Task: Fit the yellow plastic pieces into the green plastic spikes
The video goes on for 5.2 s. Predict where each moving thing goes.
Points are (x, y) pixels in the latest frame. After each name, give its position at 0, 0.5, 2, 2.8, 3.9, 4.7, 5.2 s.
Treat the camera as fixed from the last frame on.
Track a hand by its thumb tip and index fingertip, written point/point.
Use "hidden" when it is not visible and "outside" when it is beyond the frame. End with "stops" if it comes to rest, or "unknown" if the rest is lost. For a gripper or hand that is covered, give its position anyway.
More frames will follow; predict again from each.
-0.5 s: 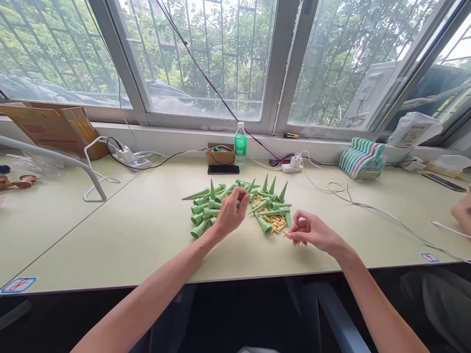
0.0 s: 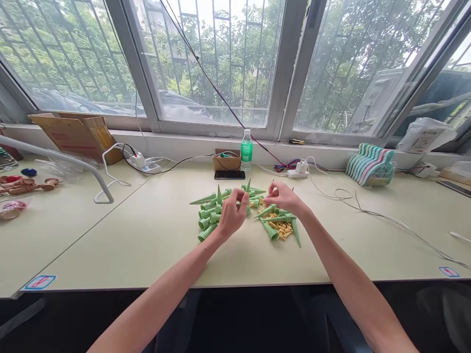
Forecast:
green plastic spike: (247, 190) (239, 186) (241, 188) (240, 188) (241, 188) (237, 195) (238, 196)
small yellow plastic piece: (263, 200) (254, 197) (249, 197) (250, 196) (250, 197) (244, 206) (244, 208)
left hand: (248, 195)/(246, 199) (240, 187)/(240, 195) (246, 191)/(244, 194) (245, 192)/(247, 193) (245, 193)/(246, 195) (241, 198)/(237, 206) (241, 199)/(237, 207)
right hand: (262, 200)/(270, 194) (255, 195)/(256, 191) (253, 195)/(250, 202) (254, 195)/(252, 201) (253, 196)/(249, 198) (245, 208)/(245, 208) (246, 209)/(245, 210)

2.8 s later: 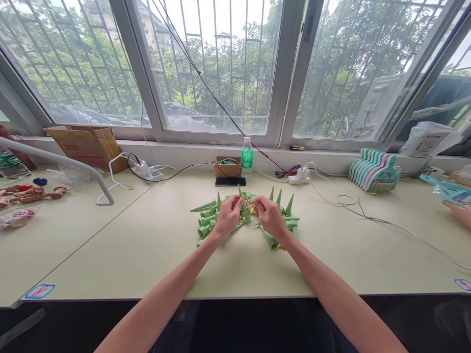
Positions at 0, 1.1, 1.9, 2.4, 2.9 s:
small yellow plastic piece: (251, 203) (250, 204) (245, 213) stops
left hand: (246, 198)/(248, 199) (246, 199)/(247, 202) (242, 204)/(237, 213) (243, 206)/(238, 214) (243, 200)/(236, 209)
right hand: (255, 201)/(253, 208) (254, 203)/(250, 205) (246, 215)/(246, 215) (247, 216)/(247, 217) (247, 213)/(245, 210)

